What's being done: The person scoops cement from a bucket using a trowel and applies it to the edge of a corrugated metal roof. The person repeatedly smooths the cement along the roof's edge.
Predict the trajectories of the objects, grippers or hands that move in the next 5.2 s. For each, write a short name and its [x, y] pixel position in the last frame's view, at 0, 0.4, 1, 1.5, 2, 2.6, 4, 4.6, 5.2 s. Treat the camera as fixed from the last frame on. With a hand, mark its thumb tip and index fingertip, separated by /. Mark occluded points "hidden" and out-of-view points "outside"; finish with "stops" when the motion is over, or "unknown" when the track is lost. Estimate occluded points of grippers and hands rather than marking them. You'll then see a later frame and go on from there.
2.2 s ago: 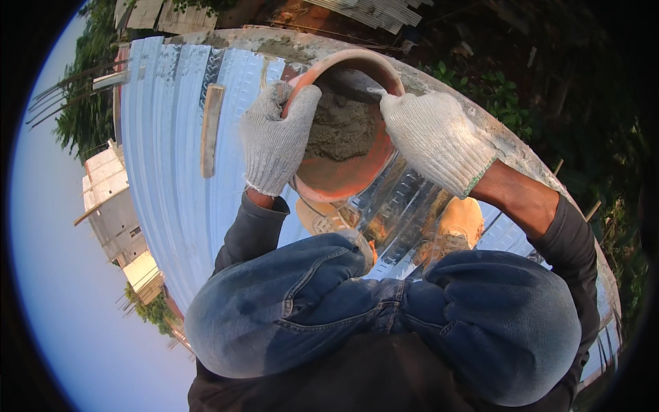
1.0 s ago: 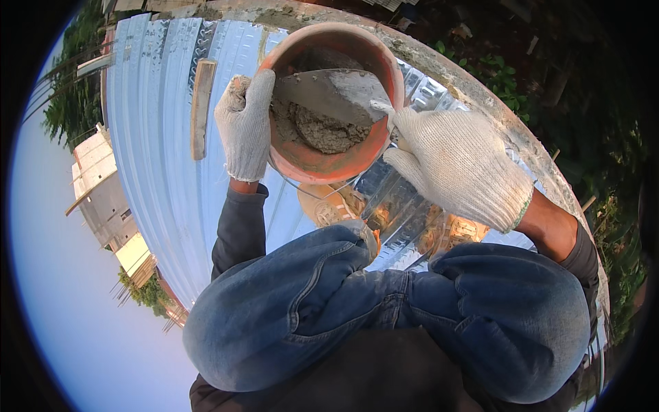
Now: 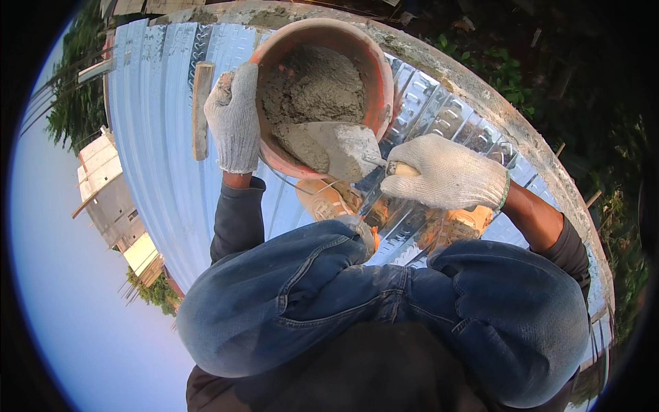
orange plastic cement bucket: [320, 101] [277, 116] [271, 122] [270, 123] [271, 118] [317, 103] [285, 109] [280, 113] [275, 111]
metal trowel with wooden handle: [345, 150] [474, 44] [456, 36] [448, 90] [471, 83] [433, 93] [480, 44] [424, 68] [429, 72]
left hand: [244, 72]/[251, 71] [212, 105]/[222, 104] [209, 108]/[221, 107] [208, 110]/[220, 111] [211, 107]/[220, 107] [242, 79]/[245, 70] [215, 101]/[221, 93] stops
right hand: [386, 186]/[400, 177] [497, 122]/[505, 110] [480, 102]/[486, 86] [489, 147]/[480, 114] [502, 144]/[507, 130] [484, 164]/[485, 141] [492, 128]/[502, 112] [464, 123]/[468, 112] [466, 145]/[464, 132]

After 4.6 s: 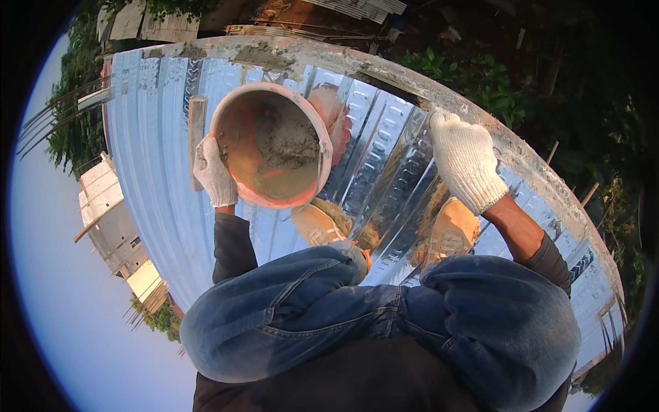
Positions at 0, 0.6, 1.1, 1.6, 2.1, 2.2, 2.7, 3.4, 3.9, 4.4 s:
metal trowel with wooden handle: [402, 91] [407, 95] [416, 90] [398, 87] [412, 67] [406, 75] [408, 97] [435, 100] [399, 113] [439, 96]
right hand: [445, 141]/[448, 129] [448, 162]/[445, 149] [464, 153]/[464, 140] [450, 142]/[447, 133] [453, 118]/[451, 105] [448, 121]/[444, 105] [445, 146]/[442, 137] [483, 155]/[480, 140] [447, 175]/[440, 156] [472, 155]/[476, 139]

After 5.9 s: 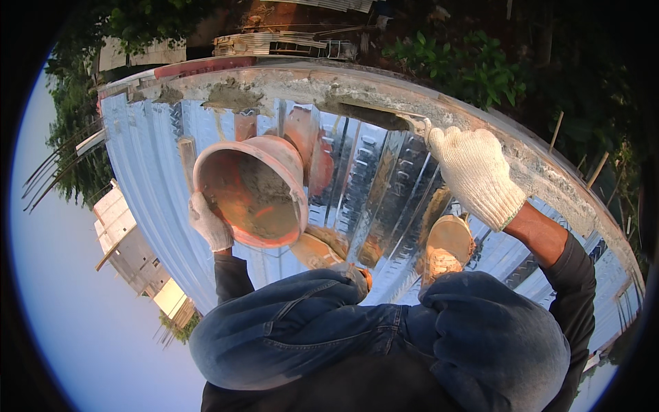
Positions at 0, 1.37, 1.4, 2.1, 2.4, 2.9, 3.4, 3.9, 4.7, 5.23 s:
orange plastic cement bucket: [250, 193] [255, 188] [254, 189] [277, 179] [281, 183] [276, 178] [281, 179] [286, 179] [277, 175] [256, 179]
metal trowel with wooden handle: [386, 111] [433, 140] [436, 143] [313, 197] [291, 190] [269, 154] [281, 177] [304, 208] [307, 224] [490, 31]
left hand: [197, 194]/[204, 190] [199, 192]/[206, 188] [199, 192]/[206, 187] [212, 180]/[216, 170] [221, 185]/[223, 173] [210, 177]/[217, 168] [217, 170]/[226, 162] [222, 170]/[231, 162] [209, 177]/[213, 168] [197, 189]/[203, 182]
right hand: [451, 155]/[440, 133] [478, 189]/[474, 169] [479, 192]/[475, 174] [354, 237]/[368, 223] [325, 228]/[342, 218] [336, 185]/[329, 173] [354, 203]/[340, 186] [349, 235]/[361, 216] [359, 257]/[371, 240] [474, 126]/[489, 102]

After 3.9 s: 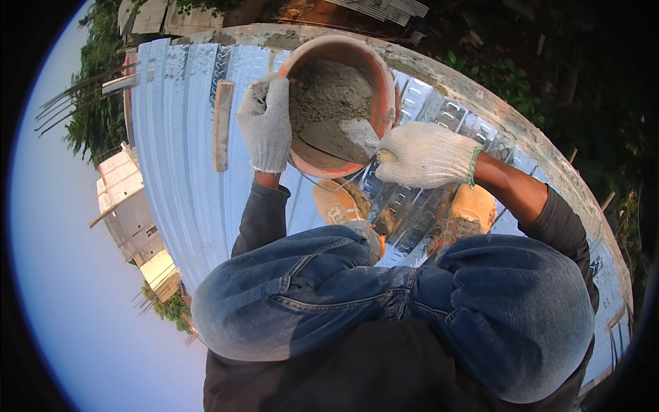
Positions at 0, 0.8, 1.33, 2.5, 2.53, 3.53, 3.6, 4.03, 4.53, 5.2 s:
orange plastic cement bucket: [336, 106] [324, 107] [292, 122] [283, 137] stops
metal trowel with wooden handle: [345, 140] [350, 147] [517, 19] [409, 80] [409, 80] [433, 55] [431, 60] [415, 66] [411, 62] [404, 67]
left hand: [278, 82]/[287, 81] [259, 91]/[263, 88] [232, 116]/[238, 114] [227, 127]/[236, 126] stops
right hand: [385, 171]/[396, 161] [400, 181]/[408, 177] [504, 83]/[515, 72] [442, 74]/[462, 92] [441, 75]/[462, 91] [484, 71]/[492, 66] [481, 70]/[489, 65] [456, 64]/[456, 53] [461, 60]/[453, 50] [439, 62]/[434, 50]

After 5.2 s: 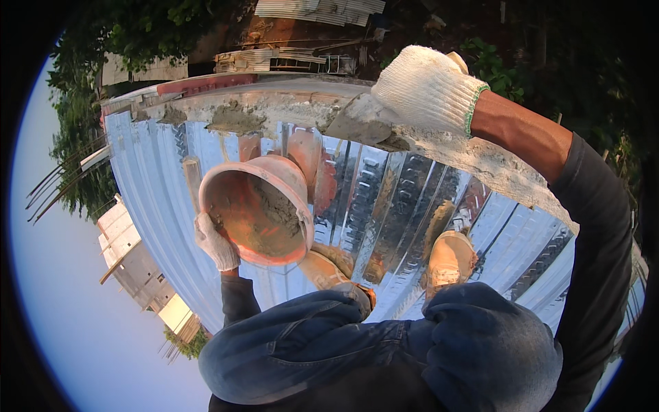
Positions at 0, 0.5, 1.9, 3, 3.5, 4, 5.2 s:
orange plastic cement bucket: [255, 211] [259, 209] [276, 199] [260, 202] stops
metal trowel with wooden handle: [360, 122] [392, 104] [325, 224] [374, 120] [353, 118] [357, 132] [392, 141]
left hand: [202, 215]/[211, 211] [205, 212]/[213, 209] [210, 190]/[215, 179] [204, 201]/[211, 194] stops
right hand: [398, 106]/[392, 91] [447, 114]/[461, 105] [390, 259]/[397, 228] [427, 137]/[430, 126] [373, 102]/[402, 102] [377, 122]/[415, 124] [424, 138]/[440, 137]

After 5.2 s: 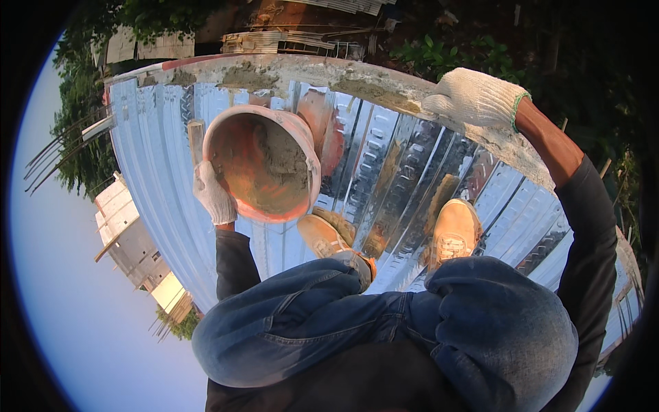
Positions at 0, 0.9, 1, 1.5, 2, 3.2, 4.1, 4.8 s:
metal trowel with wooden handle: [402, 107] [376, 101] [389, 105] [370, 127] [444, 181] [422, 171] [254, 65] [269, 71]
left hand: [204, 163]/[210, 158] [207, 166]/[216, 163] [208, 166]/[217, 163] [214, 158]/[220, 155] [213, 94]/[213, 78] [249, 91]/[234, 71] [233, 109]/[224, 107] [234, 110]/[224, 106]
right hand: [434, 105]/[449, 108] [402, 94]/[421, 98] [418, 102]/[432, 102] [411, 153]/[423, 160] [442, 203]/[452, 202] [436, 203]/[449, 199] [291, 48]/[298, 32] [302, 51]/[314, 39]

